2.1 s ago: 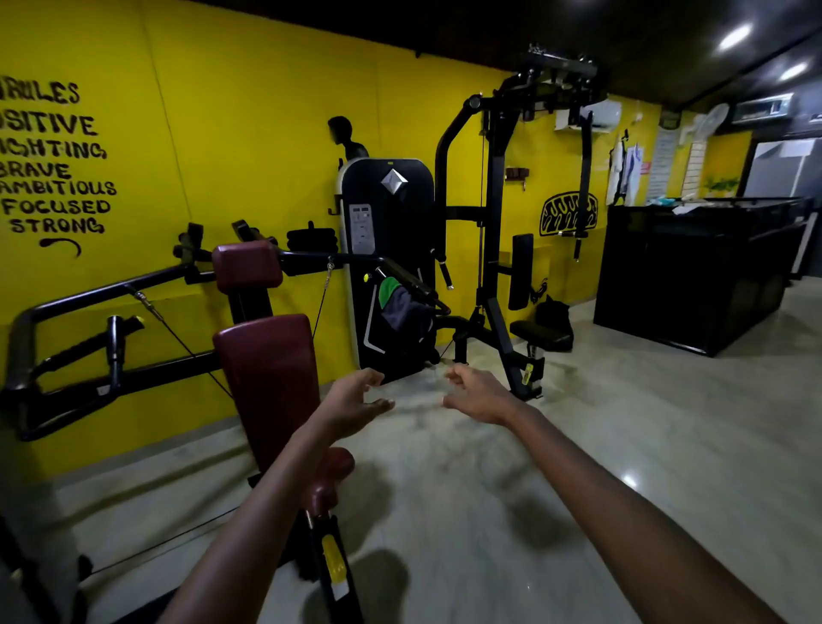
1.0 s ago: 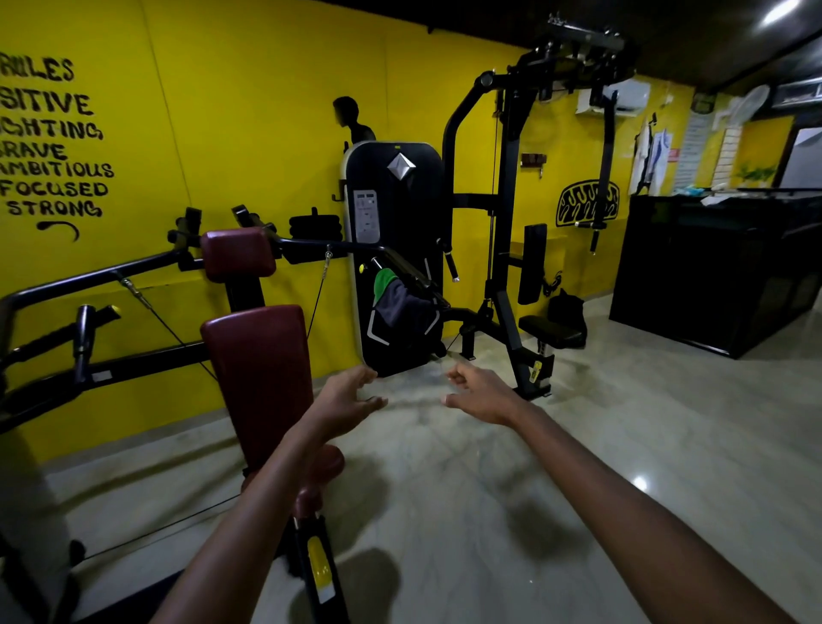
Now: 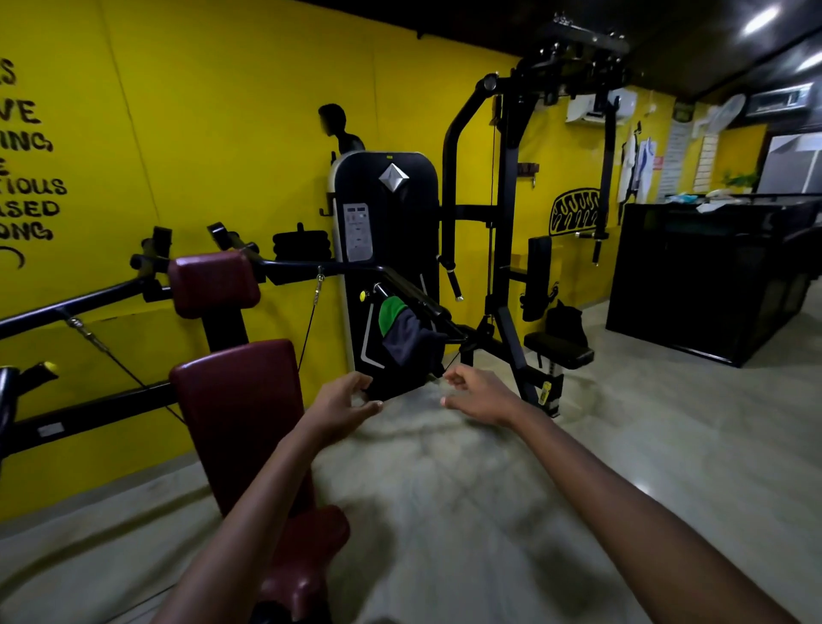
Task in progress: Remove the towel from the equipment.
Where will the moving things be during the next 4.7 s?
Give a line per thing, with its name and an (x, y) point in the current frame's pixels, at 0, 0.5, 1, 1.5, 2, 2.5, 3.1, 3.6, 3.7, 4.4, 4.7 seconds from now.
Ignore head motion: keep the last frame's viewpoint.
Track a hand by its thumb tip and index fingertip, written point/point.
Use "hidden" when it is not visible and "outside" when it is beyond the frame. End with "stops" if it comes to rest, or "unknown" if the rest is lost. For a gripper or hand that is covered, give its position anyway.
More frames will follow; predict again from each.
green and dark gray towel: (408, 336) (408, 336) (408, 336) (407, 339) (440, 302) (548, 321) (589, 316) (583, 296) (580, 290) (581, 274) (585, 275)
left hand: (381, 399)/(370, 379) (380, 357)/(370, 342) (376, 331)/(366, 320) (364, 322)/(356, 313) (399, 293)/(393, 285) (495, 288)/(488, 279) (548, 294)/(541, 289) (550, 276)/(543, 272) (551, 272)/(545, 268) (578, 262)/(571, 259) (581, 259)/(579, 257)
right hand: (441, 398)/(446, 374) (424, 353)/(427, 337) (409, 318)/(412, 311) (412, 319)/(416, 317) (454, 278)/(460, 277) (547, 284)/(550, 283) (594, 288)/(595, 287) (585, 272)/(587, 271) (583, 269)/(585, 268) (585, 254)/(590, 253) (593, 251)/(600, 247)

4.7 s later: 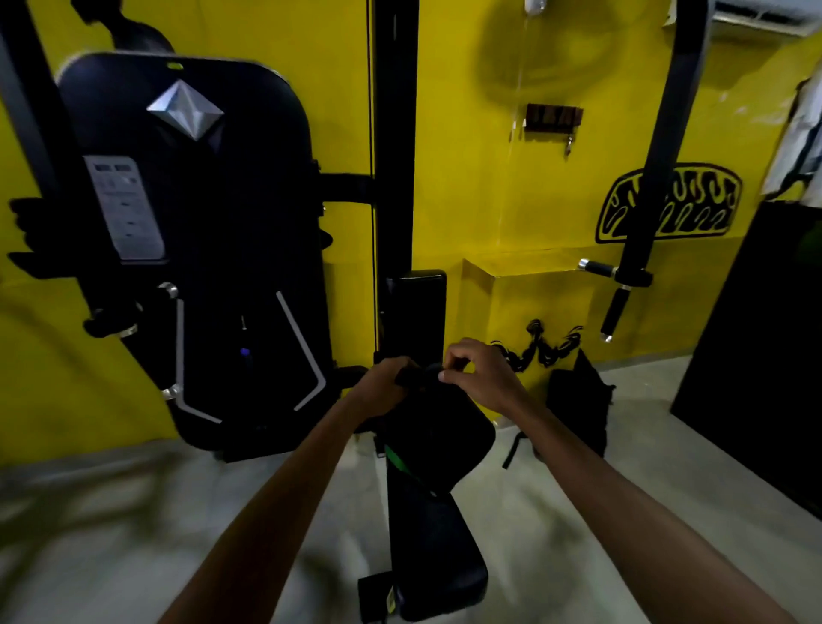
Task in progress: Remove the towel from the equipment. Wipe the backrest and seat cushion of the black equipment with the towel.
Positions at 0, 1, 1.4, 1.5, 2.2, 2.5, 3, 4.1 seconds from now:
green and dark gray towel: (438, 428) (440, 428) (397, 416) (392, 410) (407, 424) (409, 405) (341, 380) (388, 368)
left hand: (407, 388)/(413, 376) (371, 327)/(359, 334) (406, 312)/(404, 311) (406, 319)/(393, 307) (365, 334)/(366, 290) (373, 333)/(368, 296) (303, 263)/(299, 257) (366, 344)/(359, 315)
right hand: (440, 377)/(451, 375) (459, 320)/(485, 330) (421, 319)/(413, 318) (413, 331)/(403, 316) (382, 348)/(379, 334) (384, 338)/(387, 338) (413, 444)/(420, 434) (410, 342)/(421, 334)

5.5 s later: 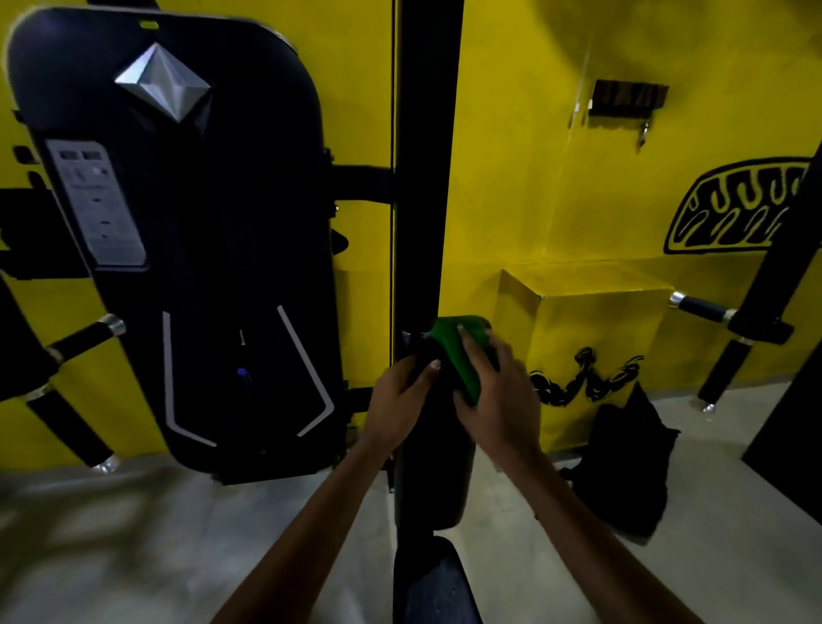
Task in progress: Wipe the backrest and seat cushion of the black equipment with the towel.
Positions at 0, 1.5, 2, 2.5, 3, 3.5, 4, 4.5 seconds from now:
green and dark gray towel: (460, 354) (502, 341) (501, 363) (495, 345) (465, 351) (414, 378) (464, 404) (449, 438)
left hand: (435, 359)/(436, 357) (468, 357)/(458, 319) (469, 361)/(463, 321) (433, 350)/(431, 318) (433, 335)/(446, 315) (428, 328)/(457, 320) (436, 354)/(468, 337) (434, 379)/(470, 360)
right hand: (458, 382)/(469, 316) (500, 342)/(499, 326) (494, 371)/(494, 353) (486, 367)/(512, 325) (465, 393)/(467, 353) (394, 413)/(410, 369) (444, 395)/(489, 405) (427, 430)/(470, 440)

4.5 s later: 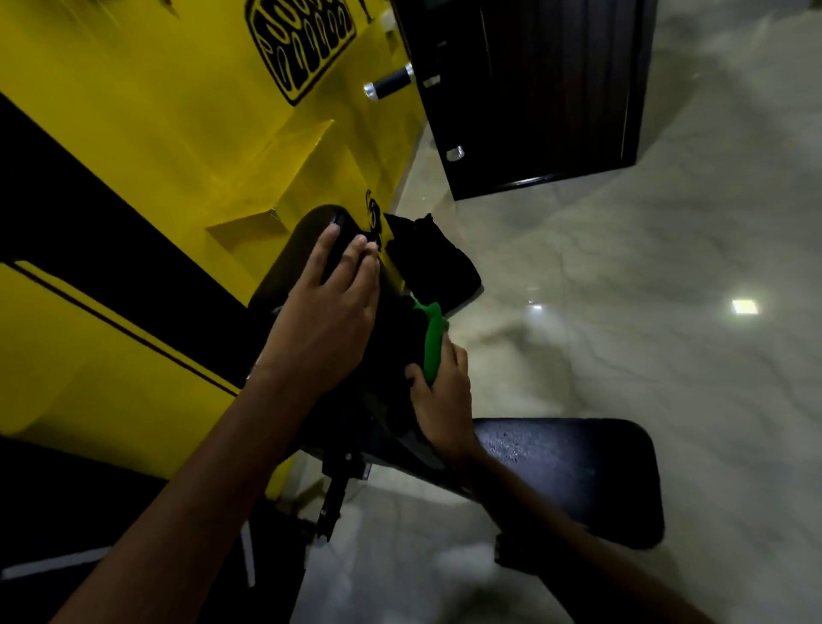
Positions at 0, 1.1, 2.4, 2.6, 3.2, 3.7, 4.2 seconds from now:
green and dark gray towel: (424, 345) (457, 372) (459, 411) (466, 422) (468, 433) (478, 391) (407, 253)
left hand: (370, 307)/(364, 256) (402, 331)/(400, 287) (443, 372)/(447, 329) (446, 377)/(450, 335) (447, 380)/(453, 340) (443, 367)/(442, 331) (377, 301)/(364, 236)
right hand: (406, 364)/(434, 325) (444, 385)/(467, 360) (447, 418)/(470, 391) (453, 421)/(469, 399) (459, 433)/(467, 419) (472, 402)/(477, 373) (398, 259)/(389, 231)

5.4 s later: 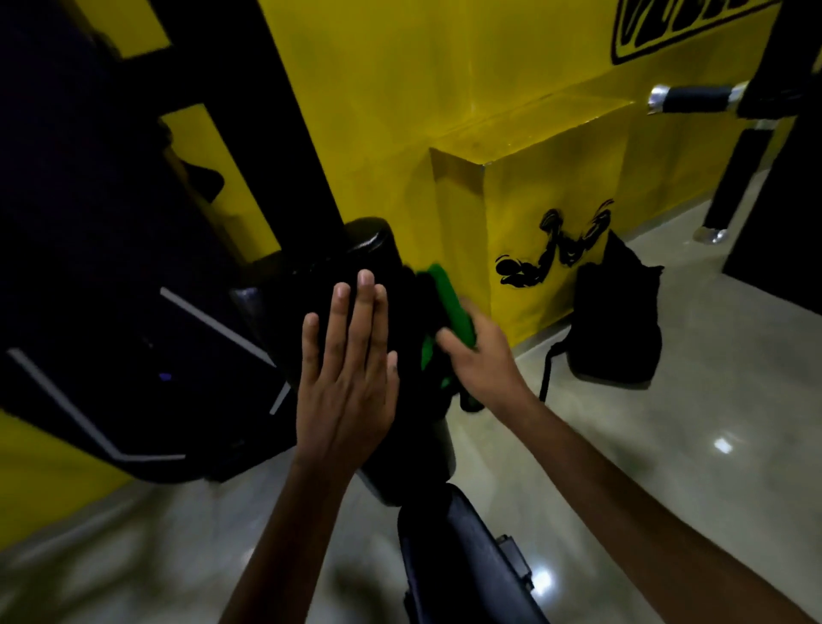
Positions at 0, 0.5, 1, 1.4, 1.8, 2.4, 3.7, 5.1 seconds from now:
green and dark gray towel: (442, 328) (448, 348) (457, 400) (462, 424) (463, 438) (462, 431) (466, 426) (256, 403)
left hand: (387, 346)/(369, 286) (395, 383)/(375, 334) (399, 408)/(380, 362) (398, 426)/(384, 379) (404, 437)/(394, 395) (400, 441)/(392, 402) (382, 429)/(369, 388) (374, 430)/(315, 442)
right hand: (432, 329)/(429, 298) (439, 356)/(434, 326) (447, 393)/(439, 374) (456, 417)/(448, 397) (458, 433)/(448, 409) (463, 430)/(455, 409) (460, 430)/(461, 391) (247, 407)/(219, 391)

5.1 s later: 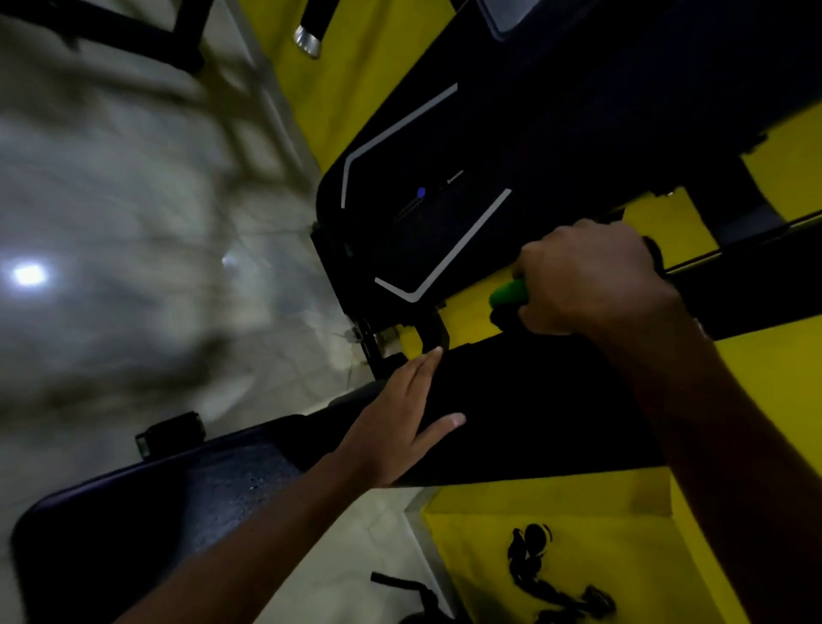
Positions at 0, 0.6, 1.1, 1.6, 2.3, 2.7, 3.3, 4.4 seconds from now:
green and dark gray towel: (516, 296) (466, 318) (425, 335) (358, 367) (316, 389) (293, 406) (279, 428) (309, 454)
left hand: (462, 413)/(441, 346) (422, 416)/(407, 357) (325, 447)/(314, 394) (239, 485)/(230, 452) (224, 490)/(219, 460) (224, 493)/(221, 461) (207, 507)/(220, 464) (189, 517)/(218, 475)
right hand: (521, 290)/(527, 261) (474, 324)/(479, 297) (418, 357)/(426, 321) (370, 404)/(367, 355) (335, 410)/(335, 372) (296, 396)/(303, 384) (261, 469)/(284, 423) (302, 484)/(322, 447)

